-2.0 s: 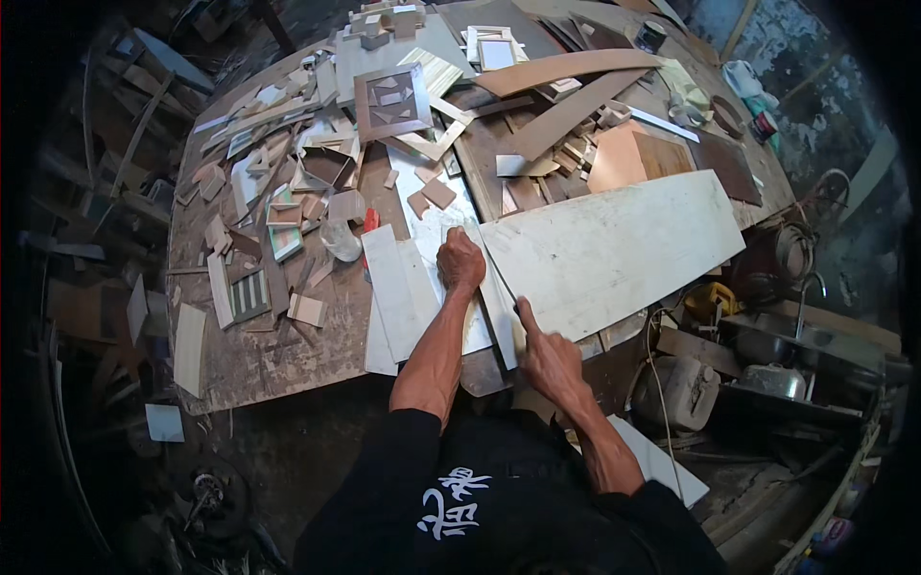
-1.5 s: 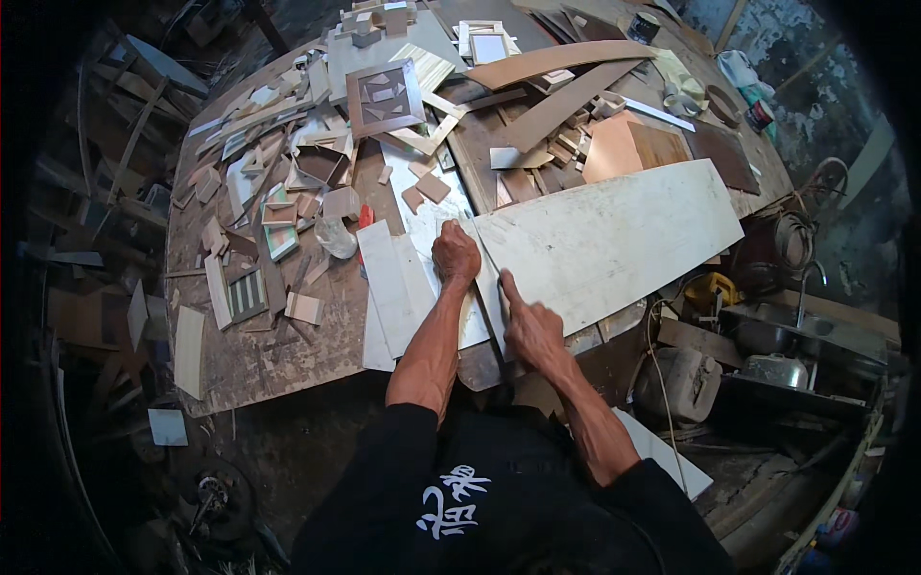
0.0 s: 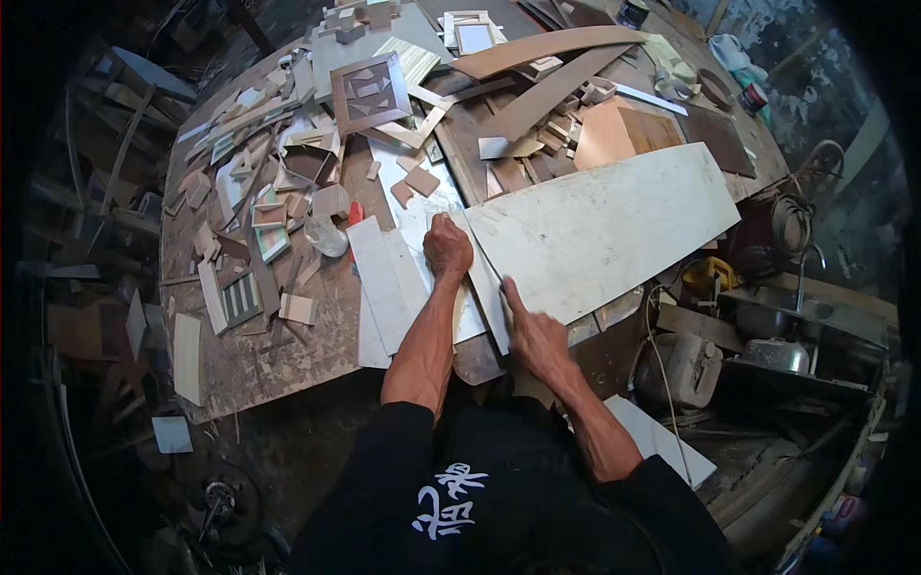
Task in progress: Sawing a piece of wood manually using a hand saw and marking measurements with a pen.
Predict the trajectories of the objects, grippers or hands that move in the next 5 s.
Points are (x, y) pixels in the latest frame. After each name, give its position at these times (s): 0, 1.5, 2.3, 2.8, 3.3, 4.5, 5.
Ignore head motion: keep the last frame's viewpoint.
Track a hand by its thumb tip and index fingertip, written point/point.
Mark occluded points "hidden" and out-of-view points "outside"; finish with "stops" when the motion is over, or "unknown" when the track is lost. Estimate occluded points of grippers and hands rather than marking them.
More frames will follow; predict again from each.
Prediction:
thin hand saw with black handle: (499, 280) (510, 294) (525, 310) (522, 307) stops
left hand: (447, 215)/(450, 224) (452, 213)/(453, 217) (453, 212)/(454, 218) (464, 238)/(465, 249) stops
right hand: (520, 330)/(513, 280) (529, 340)/(521, 286) (552, 365)/(544, 310) (547, 359)/(545, 306) (535, 343)/(529, 296) (539, 351)/(535, 299) (543, 347)/(536, 303)

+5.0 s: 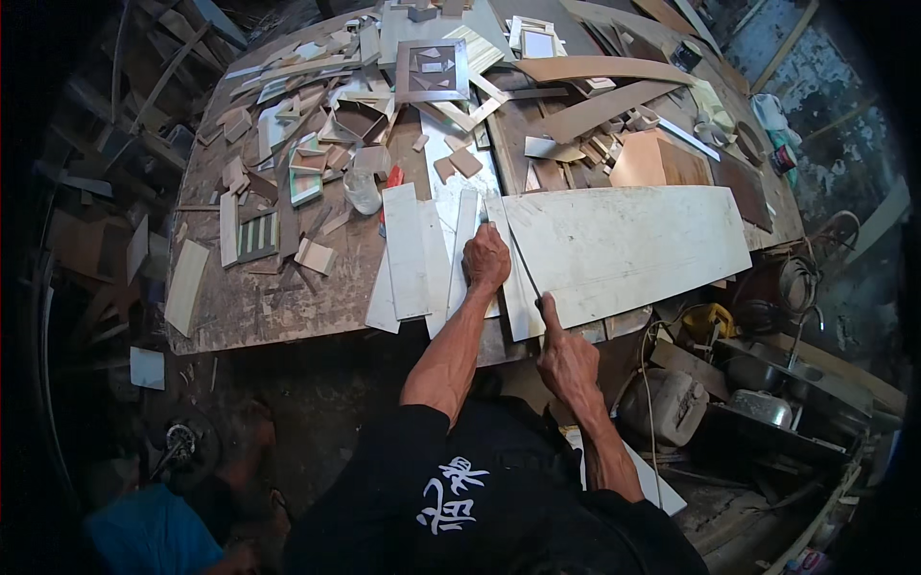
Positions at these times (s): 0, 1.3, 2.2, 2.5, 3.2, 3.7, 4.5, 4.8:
thin hand saw with black handle: (537, 293) (528, 280) (527, 266) (532, 297) (526, 272) (533, 293) (535, 295) (529, 287)
right hand: (550, 340)/(551, 297) (537, 328)/(540, 281) (536, 309)/(540, 266) (541, 338)/(546, 294) (536, 310)/(541, 267) (544, 336)/(546, 295) (543, 342)/(545, 295) (540, 330)/(543, 287)

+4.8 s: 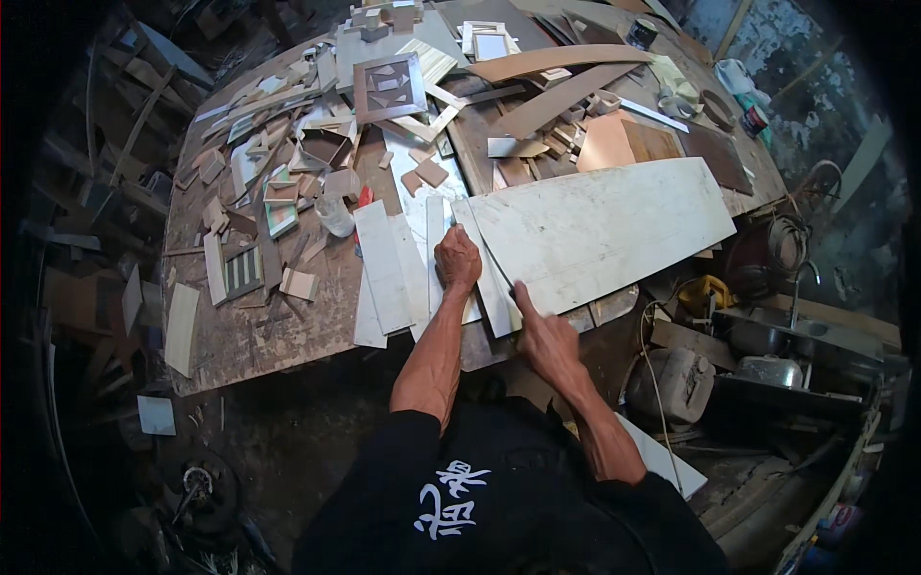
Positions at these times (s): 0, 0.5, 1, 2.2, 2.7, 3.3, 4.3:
thin hand saw with black handle: (511, 285) (512, 283) (506, 259) (511, 275) (589, 326) (558, 304) (519, 302)
left hand: (461, 226)/(465, 238) (466, 225)/(468, 237) (472, 221)/(476, 234) (472, 227)/(474, 240) (456, 230)/(456, 230) (459, 255)/(460, 241) (467, 224)/(466, 240)
right hand: (528, 326)/(525, 283) (532, 326)/(525, 282) (523, 296)/(518, 255) (529, 321)/(526, 279) (598, 394)/(615, 347) (571, 358)/(577, 311) (530, 358)/(537, 303)

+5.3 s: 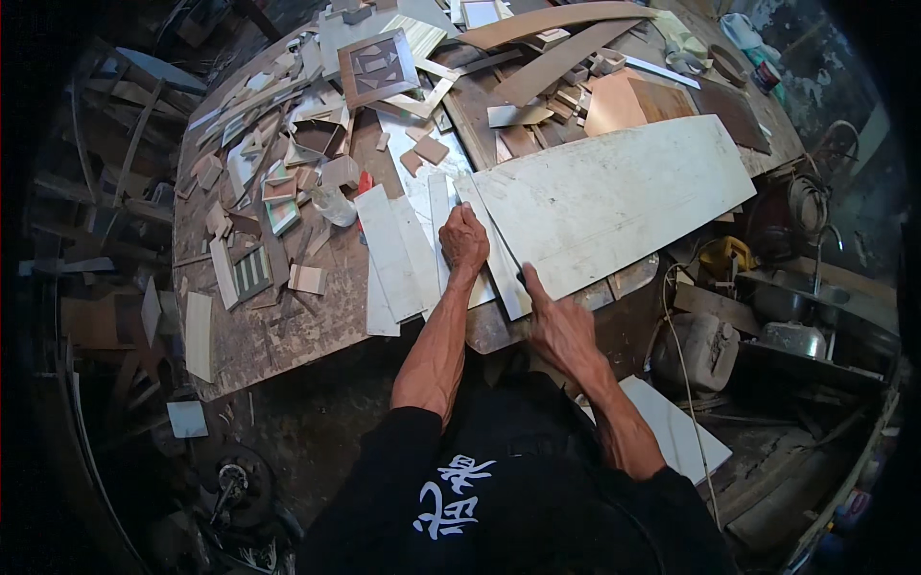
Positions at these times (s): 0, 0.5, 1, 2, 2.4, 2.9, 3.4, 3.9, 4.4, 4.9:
thin hand saw with black handle: (518, 266) (523, 277) (508, 247) (519, 250) (527, 272) (516, 253) (520, 251) (524, 261) (527, 277) (526, 278)
large white board: (607, 204) (610, 207) (615, 207) (626, 204) (614, 205) stops
left hand: (468, 203)/(470, 218) (468, 205)/(471, 220) (474, 215)/(475, 230) (481, 215)/(485, 228) (476, 217)/(480, 231) (480, 217)/(482, 229) (481, 218)/(485, 234) (478, 219)/(481, 233) (477, 221)/(480, 233) (470, 213)/(471, 222)
right hand: (542, 312)/(531, 266) (541, 323)/(535, 276) (530, 294)/(521, 246) (544, 296)/(534, 253) (547, 323)/(537, 272) (539, 289)/(528, 256) (540, 288)/(532, 250) (545, 304)/(536, 262) (548, 324)/(541, 282) (550, 331)/(543, 282)

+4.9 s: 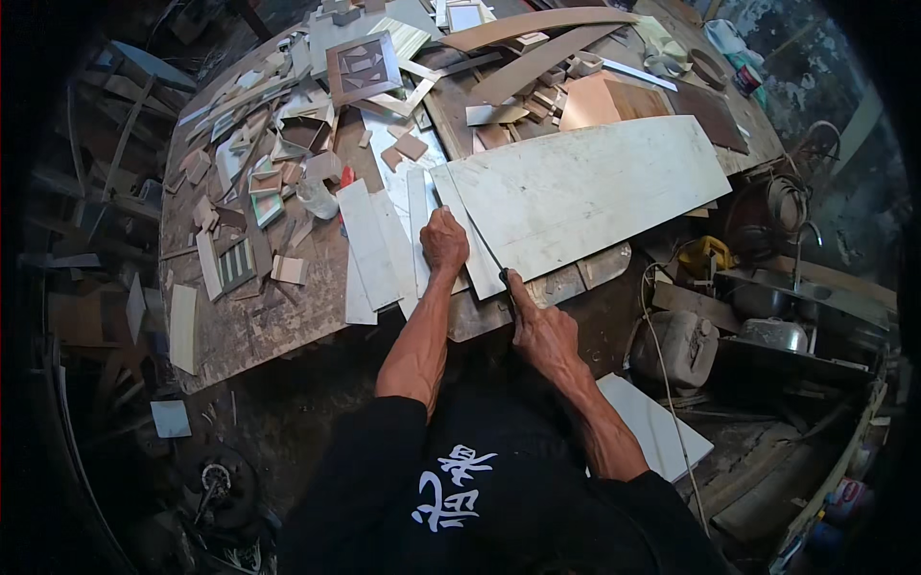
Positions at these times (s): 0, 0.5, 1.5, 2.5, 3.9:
thin hand saw with black handle: (499, 267) (496, 250) (500, 247) (505, 264) (499, 259)
right hand: (523, 319)/(516, 271) (523, 291)/(517, 248) (520, 290)/(512, 244) (525, 313)/(519, 266) (513, 306)/(509, 265)

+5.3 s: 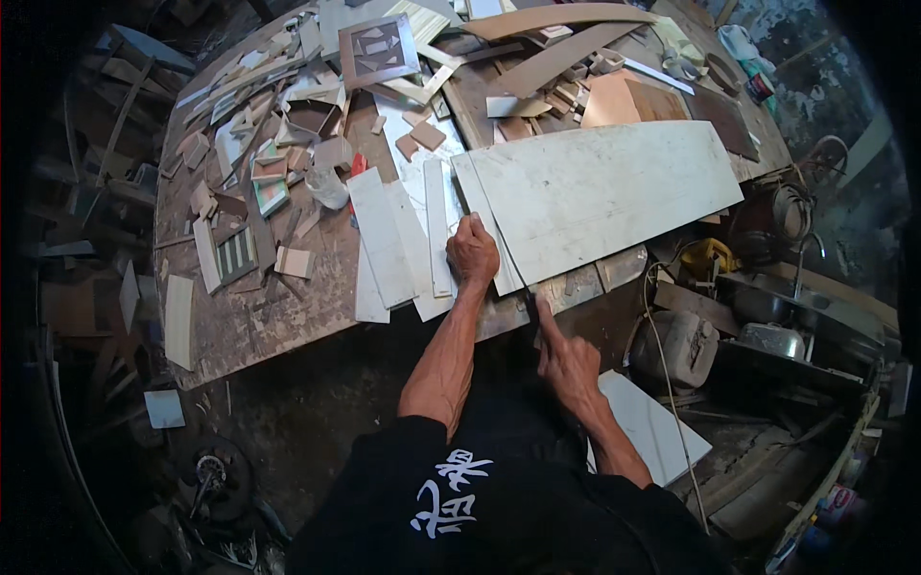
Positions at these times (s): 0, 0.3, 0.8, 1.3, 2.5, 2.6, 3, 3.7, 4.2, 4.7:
thin hand saw with black handle: (528, 292) (532, 288) (528, 279) (514, 248) (518, 269) (525, 282) (518, 254) (528, 281) (523, 288) (514, 262)
right hand: (546, 342)/(548, 295) (547, 330)/(543, 282) (541, 319)/(539, 275) (534, 299)/(531, 253) (536, 317)/(532, 273) (545, 334)/(543, 288) (537, 292)/(533, 253) (543, 323)/(541, 285) (540, 337)/(538, 296) (538, 310)/(536, 263)

